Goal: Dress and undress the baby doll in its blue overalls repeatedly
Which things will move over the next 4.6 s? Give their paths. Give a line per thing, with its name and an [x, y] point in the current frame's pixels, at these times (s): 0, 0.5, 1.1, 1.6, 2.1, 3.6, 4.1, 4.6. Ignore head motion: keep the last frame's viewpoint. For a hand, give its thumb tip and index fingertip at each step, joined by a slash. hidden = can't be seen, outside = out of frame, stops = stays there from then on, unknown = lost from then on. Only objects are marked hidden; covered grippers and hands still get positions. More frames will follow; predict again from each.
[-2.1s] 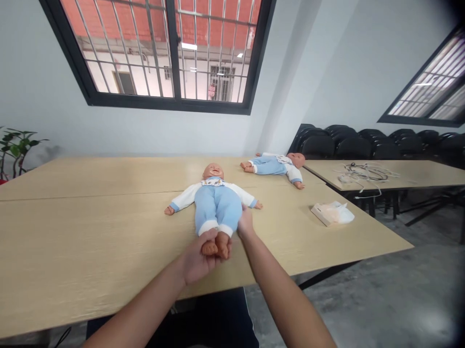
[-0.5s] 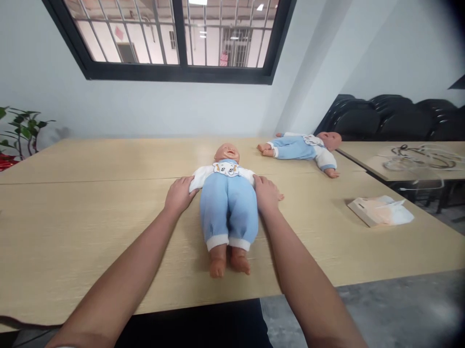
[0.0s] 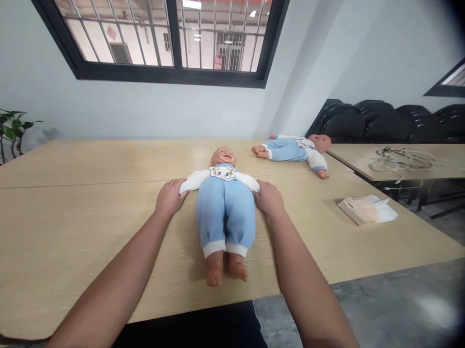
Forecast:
baby doll in blue overalls: [225, 202] [225, 201] [223, 200] [225, 200] [222, 201] [224, 202] [224, 201] [216, 197]
left hand: [190, 189]/[186, 179] [189, 188]/[189, 180] [184, 187]/[184, 179] [186, 190]/[185, 181] [180, 191]/[176, 180] [183, 194]/[179, 177] [191, 189]/[190, 176] [242, 262]/[237, 241]
right hand: [255, 191]/[257, 182] [258, 187]/[263, 175] [261, 184]/[267, 171] [255, 186]/[259, 178] unknown

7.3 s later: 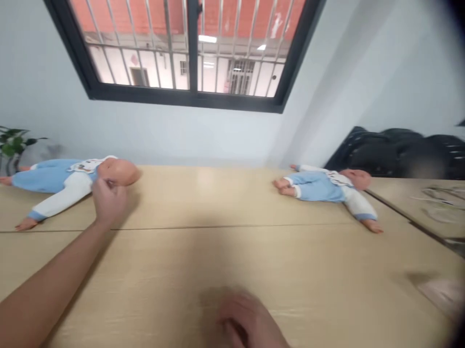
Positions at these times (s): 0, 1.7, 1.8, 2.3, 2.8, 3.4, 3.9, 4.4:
baby doll with white bodysuit: [327, 186] hidden [315, 200] [275, 252] [225, 285] [230, 264] stops
blue doll overalls: [318, 187] hidden [302, 202] [272, 267] [226, 328] [230, 280] [223, 277] [214, 276]
left hand: [122, 188]/[119, 182] [214, 244]/[216, 247] [214, 244]/[216, 247] [176, 236]/[178, 234] [189, 322]/[196, 310] [206, 305]/[208, 275] outside/[260, 328] [251, 323]/[261, 310]

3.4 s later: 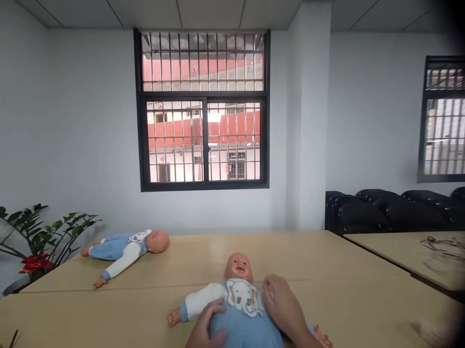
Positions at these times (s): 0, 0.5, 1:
baby doll with white bodysuit: [242, 314] [241, 316] [241, 327]
blue doll overalls: [243, 327] [236, 325] [229, 339]
left hand: [226, 331]/[225, 314] outside/[265, 346] outside

